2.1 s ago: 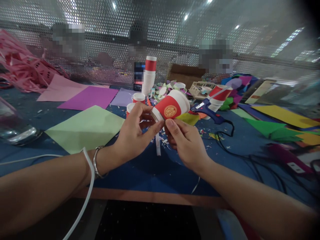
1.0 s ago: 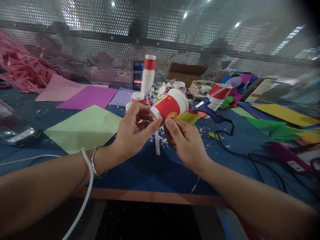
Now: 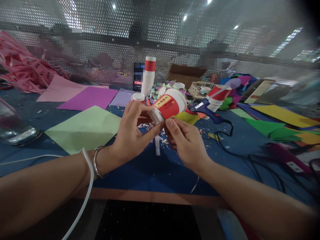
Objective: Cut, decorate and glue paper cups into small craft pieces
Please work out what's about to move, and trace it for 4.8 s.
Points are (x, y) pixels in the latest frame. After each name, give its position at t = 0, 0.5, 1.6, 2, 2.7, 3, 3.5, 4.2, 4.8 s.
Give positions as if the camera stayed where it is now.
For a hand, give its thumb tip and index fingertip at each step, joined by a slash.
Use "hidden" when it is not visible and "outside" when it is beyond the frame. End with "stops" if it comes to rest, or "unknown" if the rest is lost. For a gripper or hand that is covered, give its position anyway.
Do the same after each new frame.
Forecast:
red and white paper cup: (169, 106) (170, 105) (166, 106) (165, 105) (165, 103) (164, 103) (163, 105) (162, 105) (170, 101)
left hand: (165, 127)/(154, 114) (162, 118)/(150, 112) (164, 120)/(149, 118) (164, 122)/(149, 118) (162, 122)/(149, 118) (162, 123)/(149, 117) (162, 125)/(149, 118) (163, 126)/(148, 119) (161, 125)/(153, 107)

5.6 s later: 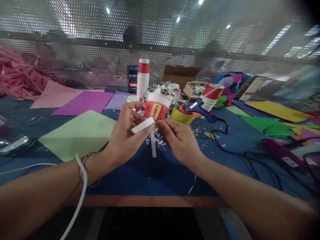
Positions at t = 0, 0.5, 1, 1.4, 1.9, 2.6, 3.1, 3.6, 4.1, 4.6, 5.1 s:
red and white paper cup: (157, 108) (149, 119) (144, 124) (144, 124) (145, 123) (155, 120) (169, 105) stops
red and white paper cup: (122, 110) (122, 110) (122, 110) (122, 110) (122, 110) (122, 110) (128, 116) (137, 109) (148, 107) stops
round white paper cup base: (143, 125) (146, 128) (149, 148) (138, 153) stops
small metal craft knife: hidden hidden hidden (167, 119) (168, 121) (165, 121) (183, 114) (186, 108) (159, 117) (154, 118) (155, 118)
left hand: (153, 126)/(144, 106) (145, 129)/(144, 120) (140, 127)/(144, 114) (150, 137)/(152, 123) (138, 126)/(140, 124) (147, 124)/(145, 122) (132, 116)/(124, 100) (134, 113)/(130, 99) (144, 117)/(138, 104) (147, 117)/(139, 104) (148, 118)/(139, 104)
right hand: (158, 121)/(164, 138) (164, 116)/(165, 129) (162, 115)/(165, 126) (157, 120)/(162, 121) (157, 121)/(161, 122) (159, 123)/(163, 123) (177, 116)/(184, 119) (176, 107)/(182, 111) (159, 118)/(159, 125) (157, 119)/(158, 131) (158, 118)/(157, 132)

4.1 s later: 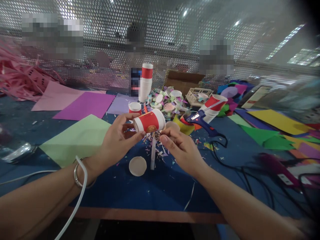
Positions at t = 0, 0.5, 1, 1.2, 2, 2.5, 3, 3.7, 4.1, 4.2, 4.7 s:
red and white paper cup: (150, 122) (152, 121) (151, 121) (151, 121) (150, 123) (149, 125) (154, 127) stops
small metal craft knife: (160, 134) (155, 134) (156, 134) (157, 134) (154, 137) (155, 140) (156, 139) hidden hidden hidden hidden
left hand: (145, 132)/(139, 118) (149, 133)/(141, 117) (149, 134)/(141, 119) (149, 134)/(140, 118) (148, 136)/(141, 120) (146, 137)/(141, 121) (147, 139)/(147, 124) (153, 139)/(144, 129) (153, 139)/(144, 131) (153, 139)/(144, 131) (148, 130)/(143, 129)
right hand: (160, 137)/(159, 141) (158, 137)/(158, 146) (159, 136)/(157, 148) (158, 136)/(157, 147) (157, 135)/(156, 149) (156, 135)/(155, 149) (156, 132)/(154, 147) (156, 135)/(158, 146) stops

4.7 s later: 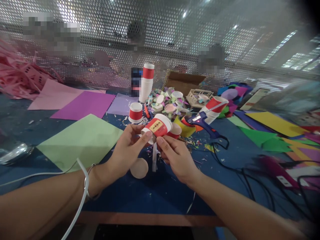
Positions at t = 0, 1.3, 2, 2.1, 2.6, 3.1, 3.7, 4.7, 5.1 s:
red and white paper cup: (158, 127) (160, 125) (161, 127) (160, 126) (161, 124) (162, 125) (163, 125) (163, 126) (164, 128)
left hand: (150, 131)/(145, 130) (156, 141)/(146, 127) (156, 144)/(151, 131) (157, 142)/(148, 128) (157, 139)/(152, 121) (156, 141)/(154, 120) (157, 142)/(153, 121) (157, 140)/(148, 133) (160, 146)/(151, 135)
right hand: (158, 138)/(161, 151) (159, 141)/(162, 153) (160, 142)/(163, 155) (160, 141)/(162, 154) (160, 141)/(163, 154) (161, 142)/(166, 156) (161, 142)/(165, 155) (161, 141)/(162, 152) (161, 142)/(166, 155)

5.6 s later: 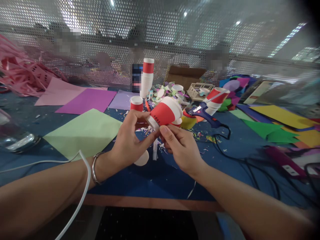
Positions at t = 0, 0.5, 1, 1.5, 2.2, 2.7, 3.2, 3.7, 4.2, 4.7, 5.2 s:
red and white paper cup: (165, 113) (164, 112) (164, 114) (164, 115) (164, 112) (164, 115) (165, 115) (165, 114) (163, 115) (157, 109) (164, 115)
left hand: (159, 133)/(150, 117) (158, 125)/(150, 120) (160, 128)/(150, 121) (159, 135)/(152, 123) (159, 128)/(151, 119) (160, 133)/(152, 123) (161, 133)/(154, 122) (159, 133)/(154, 116) (160, 128)/(152, 115) (155, 123)/(145, 108) (160, 135)/(150, 121)

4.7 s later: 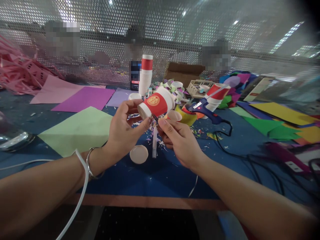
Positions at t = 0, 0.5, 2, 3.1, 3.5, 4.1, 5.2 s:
red and white paper cup: (157, 104) (163, 110) (160, 109) (161, 107) (162, 108) (160, 107) (157, 106)
left hand: (154, 118)/(144, 103) (159, 130)/(149, 116) (157, 127)/(146, 118) (156, 123)/(144, 113) (158, 127)/(142, 115) stops

